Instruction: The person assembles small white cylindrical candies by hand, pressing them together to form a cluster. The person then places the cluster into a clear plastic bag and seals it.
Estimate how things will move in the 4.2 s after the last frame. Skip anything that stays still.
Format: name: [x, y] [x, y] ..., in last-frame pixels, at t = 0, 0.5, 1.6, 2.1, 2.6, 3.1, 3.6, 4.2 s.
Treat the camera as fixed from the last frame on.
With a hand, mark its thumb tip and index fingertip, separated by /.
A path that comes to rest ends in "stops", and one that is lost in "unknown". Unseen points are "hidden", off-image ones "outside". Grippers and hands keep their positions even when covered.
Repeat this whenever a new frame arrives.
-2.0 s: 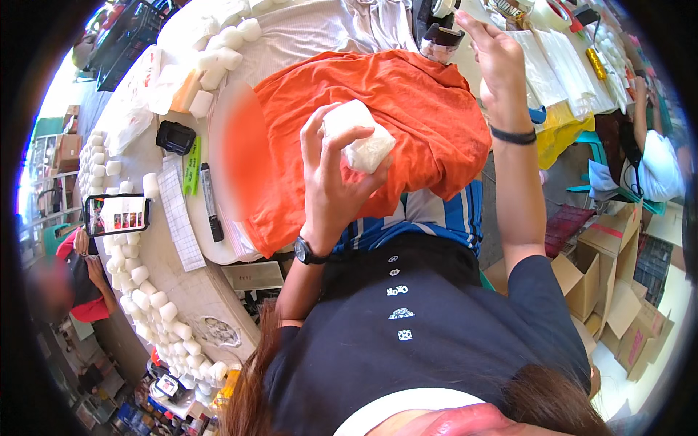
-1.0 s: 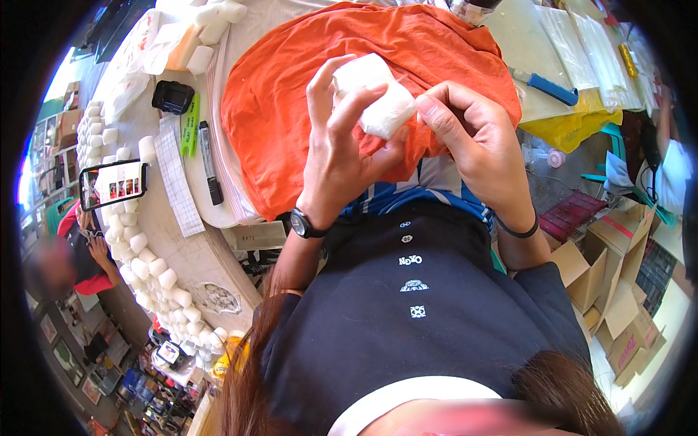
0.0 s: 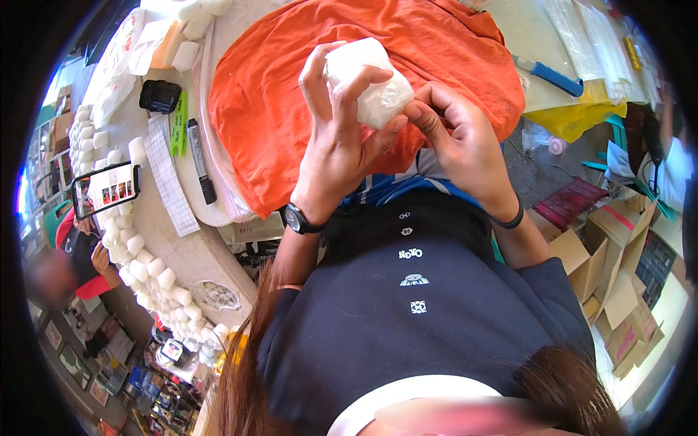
plastic-wrapped pack of white cylinders: [369, 83] [359, 76] [367, 84] [368, 87] [372, 77] [380, 75] [356, 64] [348, 80]
left hand: [405, 119]/[384, 68] [397, 112]/[361, 59] [391, 123]/[372, 68] [384, 120]/[390, 78] [392, 120]/[364, 48] [384, 112]/[333, 41] [386, 100]/[356, 37] [384, 112]/[341, 55]
right hand: [403, 114]/[403, 118] [430, 83]/[444, 50] [491, 34]/[473, 42] [408, 106]/[396, 122] [398, 117]/[401, 107] [437, 49]/[387, 27] [456, 69]/[442, 33] outside

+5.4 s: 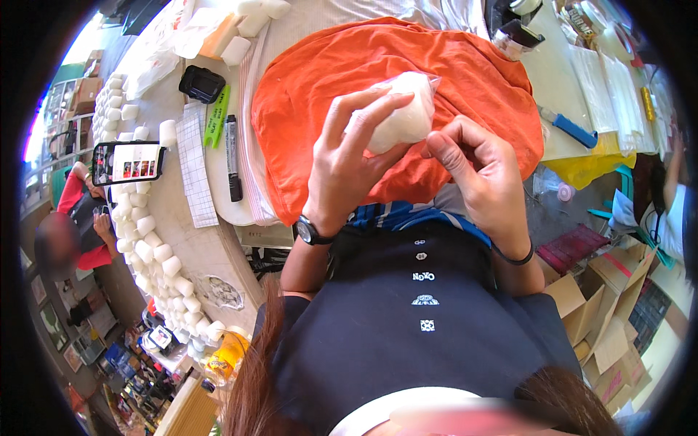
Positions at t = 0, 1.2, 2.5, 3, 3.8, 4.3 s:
plastic-wrapped pack of white cylinders: [394, 111] [400, 99] [420, 104] [398, 88] [415, 68] [414, 57]
left hand: [408, 139]/[407, 93] [406, 115]/[399, 67] [430, 124]/[439, 81] [422, 128]/[407, 59] [447, 113]/[422, 49] [445, 88]/[397, 39]
right hand: [427, 137]/[425, 150] [530, 4]/[513, 13] [447, 117]/[446, 130] [415, 104]/[427, 98] [515, 47]/[511, 57] [504, 68]/[492, 84]

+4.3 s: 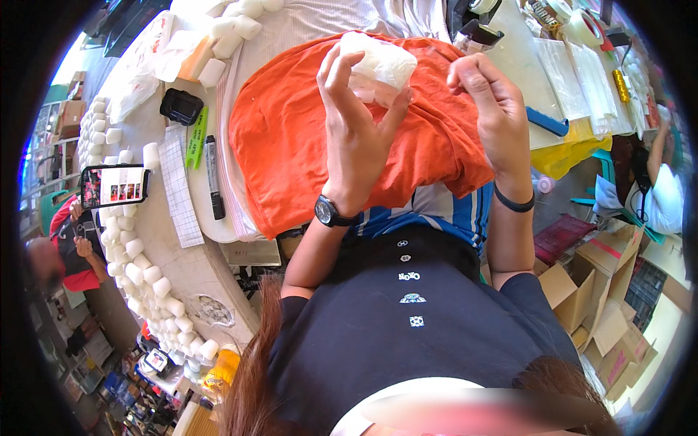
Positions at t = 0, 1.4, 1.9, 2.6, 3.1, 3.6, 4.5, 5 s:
plastic-wrapped pack of white cylinders: [376, 68] [378, 65] [375, 66] [373, 68] [373, 68] [374, 67] [403, 75] [385, 94]
left hand: [408, 94]/[358, 52] [405, 91]/[378, 61] [399, 91]/[384, 50] [408, 98]/[381, 61] [409, 97]/[376, 59] [406, 97]/[380, 61] [393, 108]/[336, 46] [413, 118]/[397, 52]
right hand: [463, 68]/[453, 85] [516, 28]/[504, 37] [479, 49]/[477, 55] [414, 73]/[420, 77] [422, 85]/[427, 89] [411, 85]/[414, 85] [433, 87]/[429, 33] [501, 25]/[500, 27]

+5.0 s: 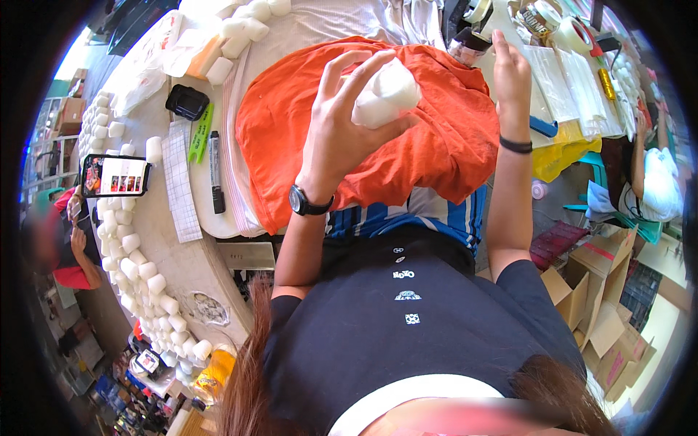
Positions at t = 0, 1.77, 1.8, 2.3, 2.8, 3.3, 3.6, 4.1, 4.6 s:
plastic-wrapped pack of white cylinders: [385, 93] [399, 111] [398, 107] [384, 104] [367, 96] [333, 93] [353, 88] [375, 99] [375, 99]
left hand: [410, 116]/[397, 55] [404, 129]/[421, 89] [403, 127]/[419, 87] [392, 118]/[388, 76] [379, 109]/[358, 68] [339, 106]/[293, 70] [368, 109]/[321, 69] [398, 122]/[361, 68] [406, 129]/[356, 59]
right hand: [493, 33]/[492, 35] [440, 103]/[433, 119] [439, 102]/[432, 119] [416, 113]/[413, 105] [381, 103]/[409, 96] [500, 41]/[504, 41] [493, 23]/[484, 27] [481, 64]/[479, 70] [430, 84]/[416, 98]

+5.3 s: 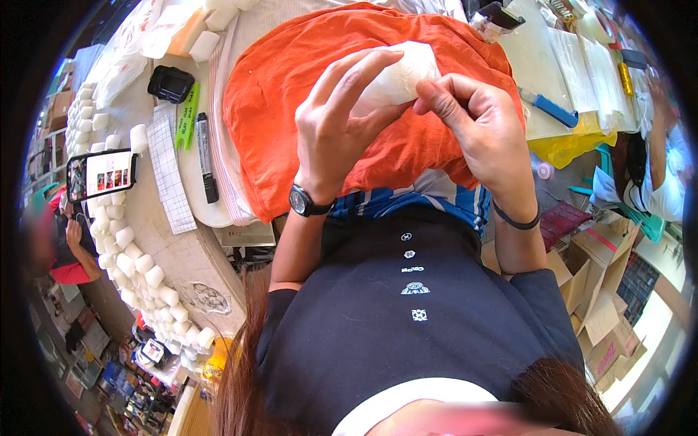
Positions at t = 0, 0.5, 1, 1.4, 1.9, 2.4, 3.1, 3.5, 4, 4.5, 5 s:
plastic-wrapped pack of white cylinders: [395, 76] [385, 71] [434, 118] [425, 110] [427, 113] [406, 106] [394, 64] [394, 67] [391, 66] [412, 78] [410, 80]
left hand: [404, 99]/[395, 50] [395, 104]/[375, 39] [403, 128]/[399, 61] [403, 153]/[403, 88] [377, 155]/[350, 78] [376, 140]/[353, 66] [403, 114]/[397, 65] [399, 107]/[421, 80] [404, 107]/[418, 88] [432, 119]/[411, 49] [441, 120]/[427, 56]
right hand: [421, 88]/[411, 104] [397, 82]/[413, 77] [558, 108]/[549, 87] [397, 74]/[424, 34] [626, 166]/[613, 40] [418, 104]/[430, 38] [440, 97]/[466, 34] [523, 3]/[501, 7] outside/[494, 9] [447, 101]/[463, 80] [460, 100]/[471, 99]

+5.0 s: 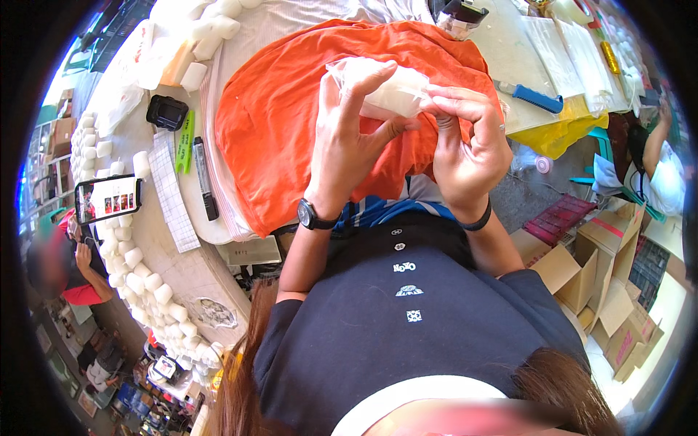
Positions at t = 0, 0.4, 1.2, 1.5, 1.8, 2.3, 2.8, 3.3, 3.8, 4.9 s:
plastic-wrapped pack of white cylinders: [382, 88] [382, 87] [370, 86] [367, 90] [366, 91] [366, 90] [367, 86] [380, 82] [385, 77] [383, 77]
left hand: [416, 123]/[391, 63] [413, 121]/[388, 64] [401, 115]/[366, 60] [392, 99]/[354, 59] [391, 105]/[346, 63] [388, 105]/[338, 57] [399, 108]/[324, 63] [408, 108]/[342, 65] [413, 103]/[359, 62] [405, 112]/[401, 75]
right hand: [429, 101]/[437, 98] [429, 100]/[433, 100] [394, 137]/[386, 113] [428, 162]/[420, 137] [472, 168]/[475, 158] [476, 165]/[462, 155] [540, 55]/[534, 52] [476, 9]/[469, 14] [470, 47]/[473, 48] [416, 109]/[418, 116]

